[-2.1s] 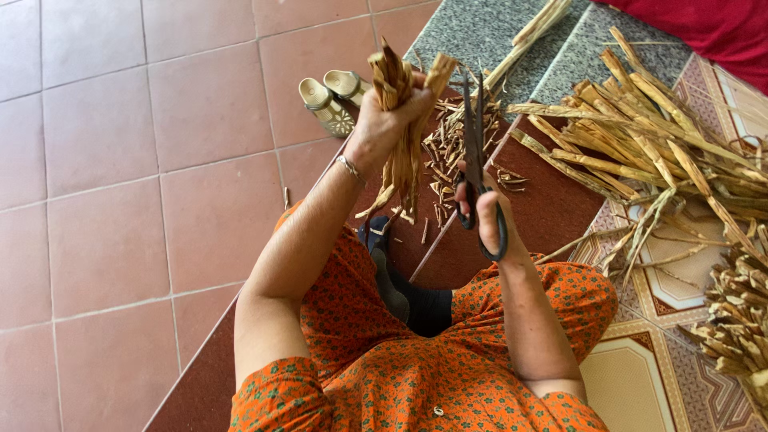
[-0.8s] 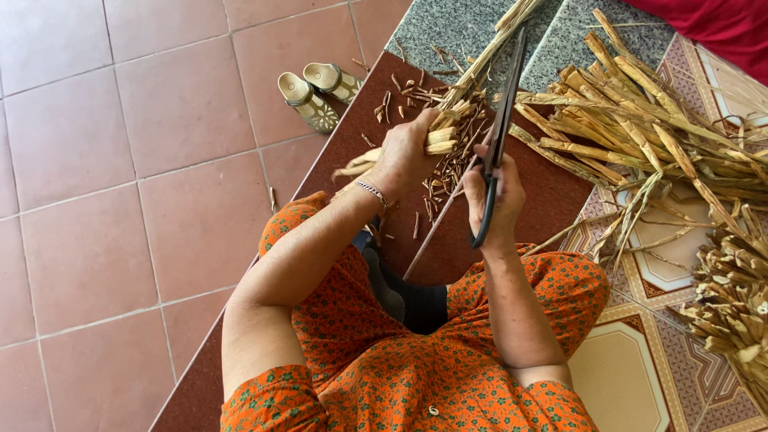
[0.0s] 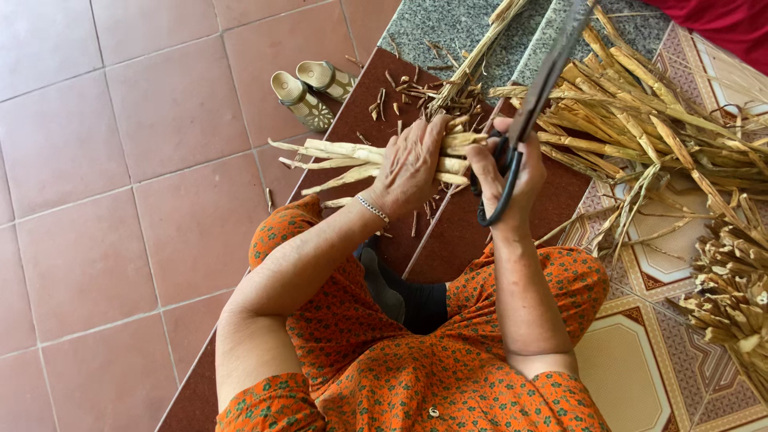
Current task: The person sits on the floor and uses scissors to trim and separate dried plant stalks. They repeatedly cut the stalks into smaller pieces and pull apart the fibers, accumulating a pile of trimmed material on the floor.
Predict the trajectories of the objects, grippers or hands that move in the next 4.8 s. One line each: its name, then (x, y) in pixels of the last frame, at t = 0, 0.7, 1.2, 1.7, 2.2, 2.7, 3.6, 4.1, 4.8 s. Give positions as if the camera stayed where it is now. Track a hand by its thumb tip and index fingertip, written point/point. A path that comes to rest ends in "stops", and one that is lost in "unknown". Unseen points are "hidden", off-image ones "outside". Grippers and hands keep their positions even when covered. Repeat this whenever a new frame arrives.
large black-handled scissors: (518, 134) (533, 122) (449, 177) (448, 178) (474, 171) (498, 179) (502, 190) stops
thick bundle of dried stalks: (390, 160) (424, 176) (404, 154) (403, 157) (399, 156) (343, 98) (496, 131) (566, 249) (642, 378)
left hand: (441, 164)/(443, 114) (455, 174)/(465, 144) (429, 137)/(429, 123) (428, 140)/(431, 127) (423, 136)/(426, 126) (375, 72)/(366, 72) (401, 102)/(399, 36) (408, 133)/(417, 106) (420, 156)/(428, 132)
right hand: (475, 152)/(498, 128) (485, 142)/(512, 112) (458, 202)/(433, 169) (444, 202)/(440, 168) (462, 182)/(455, 176) (494, 198)/(512, 174) (482, 169)/(486, 139) unknown

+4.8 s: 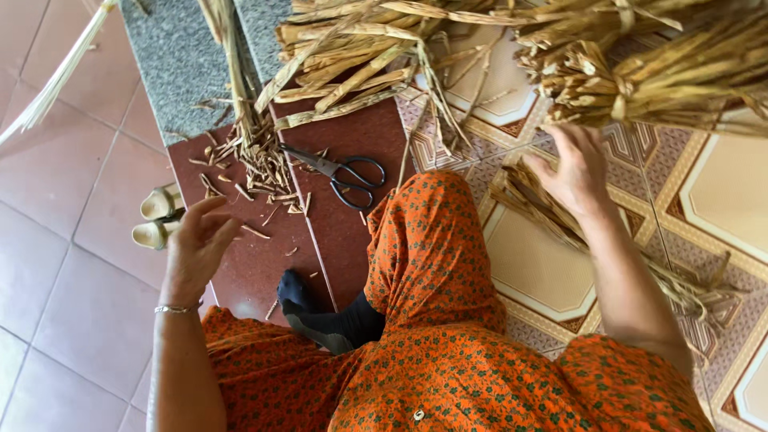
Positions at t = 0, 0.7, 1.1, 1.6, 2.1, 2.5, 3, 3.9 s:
small bunch of dried stalks: hidden (419, 8) (350, 54) (335, 202) (280, 243) (263, 268) (224, 296) (241, 275)
left hand: (234, 225)/(224, 200) (254, 226)/(246, 213) (294, 197)/(308, 192) (222, 228)/(227, 217) (221, 254)/(222, 245) (224, 262)/(224, 255) (169, 275)/(165, 259) (219, 256)/(227, 241)
right hand: (520, 164)/(545, 128) (400, 26)/outside (360, 59)/(364, 54) (360, 200)/(360, 194) (315, 237)/(316, 238) (313, 283)/(287, 256) (285, 290)/(272, 286) (257, 271)/(253, 265)

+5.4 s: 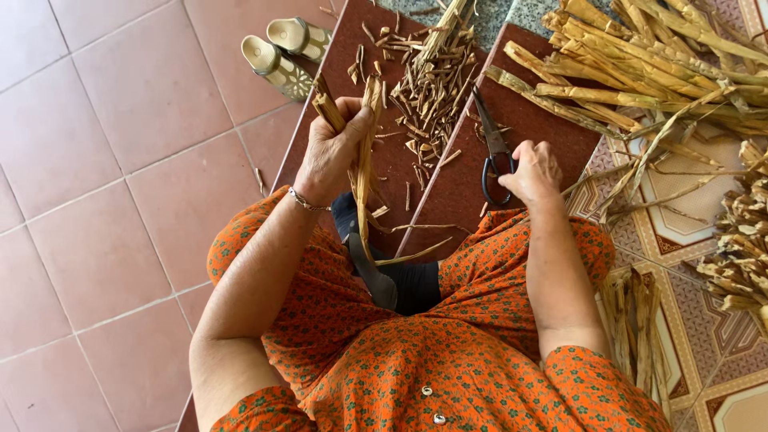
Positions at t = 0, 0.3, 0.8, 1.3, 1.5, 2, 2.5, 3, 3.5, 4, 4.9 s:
large black-handled scissors: (496, 146) (501, 145) (446, 143) (407, 162) (407, 169) (408, 164) (419, 159) (442, 123) (452, 124) (462, 115) (458, 116)
small bunch of dried stalks: (358, 150) (356, 152) (356, 155) (352, 161) (352, 161) (354, 161) (356, 161) (382, 157) (385, 161) (394, 173) (388, 164)
left hand: (367, 114)/(375, 115) (368, 107)/(375, 109) (369, 117)/(369, 116) (368, 123)/(371, 116) (370, 124)/(372, 117) (374, 125)/(375, 119) (365, 118)/(371, 118) (407, 163)/(386, 106) (403, 154)/(403, 143) (415, 135)/(407, 118) (419, 138)/(407, 124)
right hand: (505, 185)/(519, 158) (507, 176)/(518, 153) (447, 174)/(438, 140) (413, 194)/(393, 152) (410, 199)/(394, 155) (407, 196)/(403, 151) (412, 189)/(408, 161) (399, 155)/(421, 124) (417, 149)/(436, 118) (422, 151)/(437, 124) (424, 154)/(434, 130)

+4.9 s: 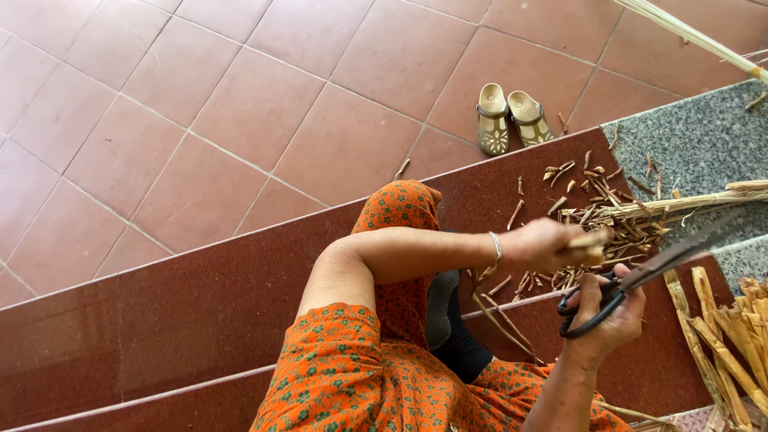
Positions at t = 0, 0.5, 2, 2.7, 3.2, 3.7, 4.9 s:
large black-handled scissors: (634, 278) (604, 266) (706, 300) (614, 266) (602, 269) (613, 271) (657, 332)
small bunch of dried stalks: (540, 252) (539, 210) (550, 263) (534, 215) (533, 220) (534, 215) (515, 95)
left hand: (589, 262)/(585, 243) (582, 207)/(577, 206) (577, 279)/(587, 266) (582, 205)/(577, 206) (580, 211)/(572, 214) (575, 207)/(578, 207) (541, 27)/(543, 38)
right hand: (587, 277)/(612, 270) (564, 285)/(568, 254) (591, 282)/(628, 275) (566, 290)/(568, 253) (550, 278)/(553, 259) (566, 290)/(561, 251) (612, 334)/(632, 320)

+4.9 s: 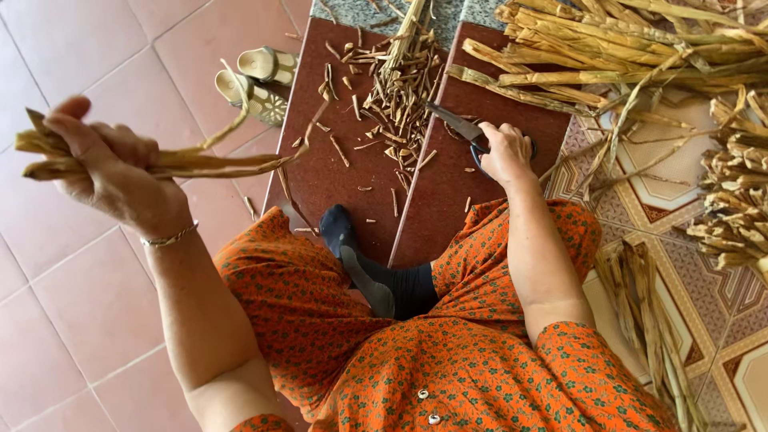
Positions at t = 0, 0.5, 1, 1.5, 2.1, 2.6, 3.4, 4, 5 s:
large black-handled scissors: (476, 136) (464, 140) (464, 140) (464, 140) (464, 140) (464, 140) (480, 144) (481, 134) (345, 174)
small bunch of dried stalks: (150, 162) (181, 163) (267, 165) (276, 159) (314, 169) (297, 166) (107, 185) (147, 165) (270, 172)
long golden-brown dried stalk: hidden (540, 90) (529, 107) (386, 155) (417, 163) (398, 158) (179, 151) hidden hidden
left hand: (67, 118)/(91, 113) (154, 113)/(170, 124) (283, 130)/(292, 133) (293, 119)/(302, 123) (341, 160)/(334, 134) (325, 152)/(321, 126) (19, 175)/(27, 160) (103, 140)/(118, 145) (286, 128)/(281, 132)
right hand: (482, 150)/(479, 128) (522, 99)/(517, 89) (476, 83)/(481, 82) (366, 163)/(366, 142) (443, 164)/(438, 157) (414, 164)/(409, 157) (489, 158)/(492, 137) (492, 157)/(505, 128) (345, 218)/(333, 158)

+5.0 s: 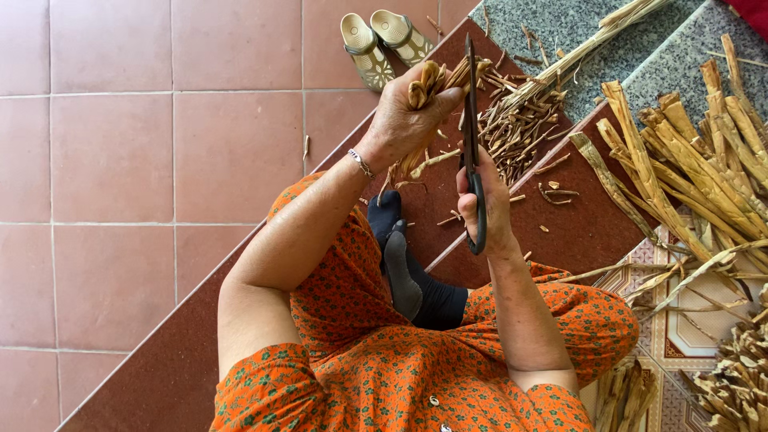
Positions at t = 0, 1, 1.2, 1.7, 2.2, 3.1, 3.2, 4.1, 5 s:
large black-handled scissors: (472, 160) (556, 184) (558, 200) stops
small bunch of dried stalks: (418, 120) (363, 67) (332, 50) (311, 57) (416, 113) (403, 70) (402, 81) (443, 114) (455, 159)
flat greenish dried stalk: (614, 192) (614, 192) (614, 192) (615, 187) (596, 152) hidden hidden hidden hidden
long yellow dried stalk: (650, 186) (650, 186) (650, 186) (650, 186) (650, 186) (637, 171) (636, 175) (562, 148) (585, 153)
left hand: (460, 92)/(450, 93) (406, 32)/(390, 20) outside/(350, 18) (331, 11)/(335, 32) (449, 99)/(457, 97) (425, 32)/(433, 35) (434, 54)/(431, 48) (485, 131)/(514, 106) (492, 168)/(492, 157)
right hand: (464, 195)/(468, 141) (522, 194)/(552, 177) (544, 218)/(560, 196) (580, 188)/(581, 192) (564, 144)/(574, 146) (599, 125)/(623, 110) (600, 127)/(621, 112) (558, 165)/(563, 137) (591, 150)/(592, 148)

